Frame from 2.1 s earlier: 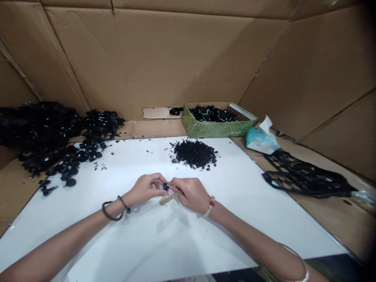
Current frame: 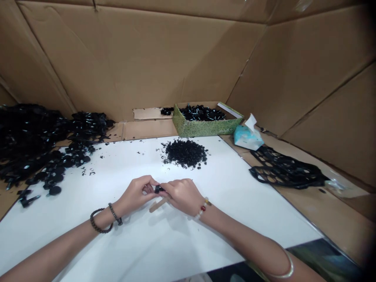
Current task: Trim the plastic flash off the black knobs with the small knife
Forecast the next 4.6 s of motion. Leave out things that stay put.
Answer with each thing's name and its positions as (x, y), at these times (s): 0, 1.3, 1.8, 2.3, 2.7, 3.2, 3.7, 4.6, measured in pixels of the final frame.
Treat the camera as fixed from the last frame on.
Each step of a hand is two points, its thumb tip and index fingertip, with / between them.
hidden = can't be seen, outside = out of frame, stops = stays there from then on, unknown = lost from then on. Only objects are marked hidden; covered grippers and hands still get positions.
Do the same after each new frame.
small wooden-handled knife: (162, 203) (192, 167) (166, 192) (164, 200) (172, 195) (179, 184) (195, 152) (188, 150)
black knob with metal stem: (157, 189) (152, 178) (157, 188) (160, 189) (162, 193) (159, 189) (146, 171) (184, 135)
left hand: (160, 193)/(157, 188) (156, 181)/(148, 181) (159, 181)/(151, 187) (163, 190)/(155, 191) (163, 200)/(161, 194) (160, 195)/(157, 191) (146, 171)/(143, 174) (149, 178)/(157, 179)
right hand: (162, 191)/(165, 190) (179, 164)/(180, 178) (163, 184)/(163, 184) (171, 191)/(168, 193) (171, 190)/(173, 197) (173, 184)/(177, 192) (192, 156)/(197, 156) (184, 135)/(190, 141)

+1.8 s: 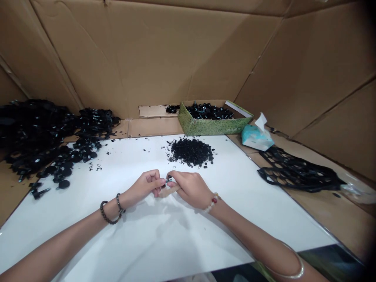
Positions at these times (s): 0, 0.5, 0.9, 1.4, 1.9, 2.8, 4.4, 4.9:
small wooden-handled knife: (172, 190) (170, 197) (179, 193) (186, 182) (202, 151) (196, 148) (173, 183) (174, 184)
black knob with metal stem: (163, 186) (166, 186) (168, 191) (165, 187) (152, 169) (193, 133) hidden hidden
left hand: (166, 179)/(157, 185) (170, 188)/(161, 188) (169, 197)/(168, 191) (167, 192)/(164, 188) (153, 168)/(150, 171) (156, 176)/(163, 177) (99, 180)/(108, 169) unknown
right hand: (169, 181)/(170, 181) (177, 189)/(174, 190) (177, 188)/(179, 195) (179, 182)/(184, 190) (198, 154)/(204, 155) (193, 132)/(198, 140) (174, 174)/(176, 181) (173, 177)/(177, 185)

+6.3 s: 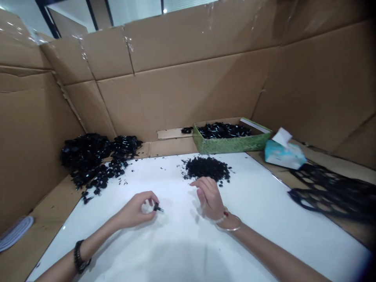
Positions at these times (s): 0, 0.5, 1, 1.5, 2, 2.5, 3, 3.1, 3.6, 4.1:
small wooden-handled knife: (195, 211) (201, 217) (211, 231) (212, 235) (212, 236) (212, 238) (202, 228) (203, 217) (199, 218) (198, 221)
black knob with metal stem: (157, 208) (175, 202) (179, 208) (180, 209) (179, 210) (180, 211) (180, 211) (180, 211) (179, 214) (180, 216)
left hand: (153, 211)/(157, 204) (173, 206)/(171, 203) (176, 207)/(175, 211) (176, 210)/(178, 213) (178, 212)/(177, 213) (178, 213)/(177, 216) (179, 214)/(178, 215) (179, 215)/(178, 215) (179, 216)/(178, 213) (177, 217)/(178, 216)
right hand: (200, 189)/(191, 187) (189, 204)/(184, 202) (195, 216)/(190, 217) (196, 218)/(191, 221) (195, 220)/(191, 223) (195, 220)/(191, 223) (190, 207)/(185, 211) (192, 202)/(187, 200) (186, 208)/(183, 205) (186, 210)/(184, 213)

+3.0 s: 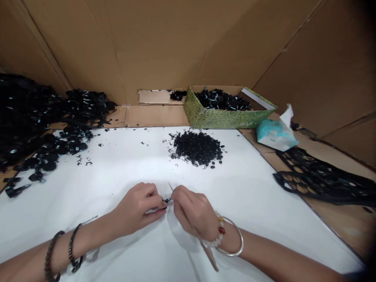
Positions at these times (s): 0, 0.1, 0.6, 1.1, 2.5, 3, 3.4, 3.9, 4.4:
small wooden-handled knife: (194, 230) (197, 216) (190, 213) (188, 216) (186, 221) (186, 215) (188, 210) (186, 206) (183, 212)
black knob with metal stem: (165, 203) (165, 203) (164, 207) (164, 210) (166, 205) (166, 206) (164, 207) (159, 192) (160, 194)
left hand: (163, 207)/(161, 209) (163, 208)/(162, 209) (163, 210)/(163, 206) (160, 211)/(162, 211) (162, 212)/(165, 214) (163, 212)/(164, 215) (162, 213)/(161, 212) (158, 196)/(152, 192) (160, 198)/(161, 190)
right hand: (179, 200)/(173, 204) (182, 193)/(176, 192) (173, 200)/(169, 196) (172, 202)/(169, 204) (171, 207)/(172, 207) (170, 205)/(169, 204) (169, 203)/(169, 205) (171, 193)/(167, 193) (169, 196)/(163, 193)

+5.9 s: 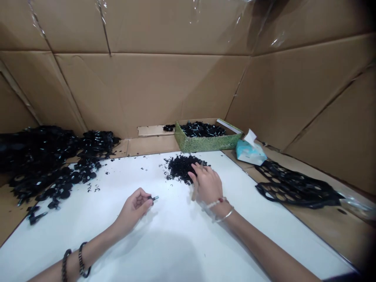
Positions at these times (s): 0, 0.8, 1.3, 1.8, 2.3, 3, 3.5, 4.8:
small wooden-handled knife: (196, 188) (189, 242) (187, 240) (184, 242) (180, 243) (190, 207) hidden (177, 222)
black knob with metal stem: (150, 200) (154, 206) (155, 207) (154, 208) (153, 209) (154, 210) (155, 210) (157, 213)
left hand: (152, 200)/(149, 201) (157, 210)/(153, 207) (157, 211)/(154, 208) (157, 212)/(153, 208) (156, 214)/(150, 210) (156, 217)/(150, 212) (156, 216)/(150, 212) (157, 217)/(157, 212)
right hand: (189, 171)/(190, 167) (171, 220)/(166, 224) (170, 219)/(166, 224) (168, 218)/(165, 223) (166, 219)/(166, 227) (179, 187)/(177, 187) (197, 167)/(191, 164) (163, 210)/(163, 212)

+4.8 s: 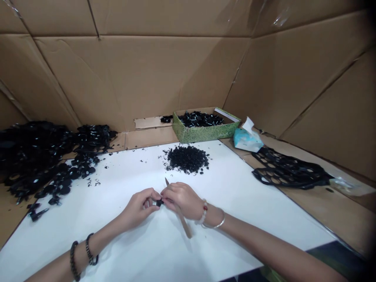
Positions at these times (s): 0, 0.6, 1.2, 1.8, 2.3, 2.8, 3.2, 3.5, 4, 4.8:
small wooden-handled knife: (179, 209) (180, 199) (177, 204) (180, 206) (182, 204) (180, 206) (183, 203) (180, 198) (190, 190) (204, 175)
black knob with metal stem: (159, 202) (156, 190) (158, 193) (158, 196) (159, 196) (158, 195) (158, 196) (158, 197) stops
left hand: (159, 206)/(159, 202) (157, 193)/(152, 191) (158, 193)/(157, 191) (160, 198)/(162, 192) (162, 199)/(162, 196) (161, 198)/(161, 196) (163, 201)/(159, 197) (163, 201)/(158, 197) (163, 204)/(159, 200) (161, 203)/(154, 201)
right hand: (165, 199)/(165, 201) (164, 187)/(162, 190) (160, 198)/(160, 193) (160, 199)/(168, 200) (160, 200)/(169, 202) (161, 197)/(168, 198) (161, 197)/(169, 199) (161, 194)/(170, 200) (168, 191)/(182, 197) (181, 178)/(194, 181)

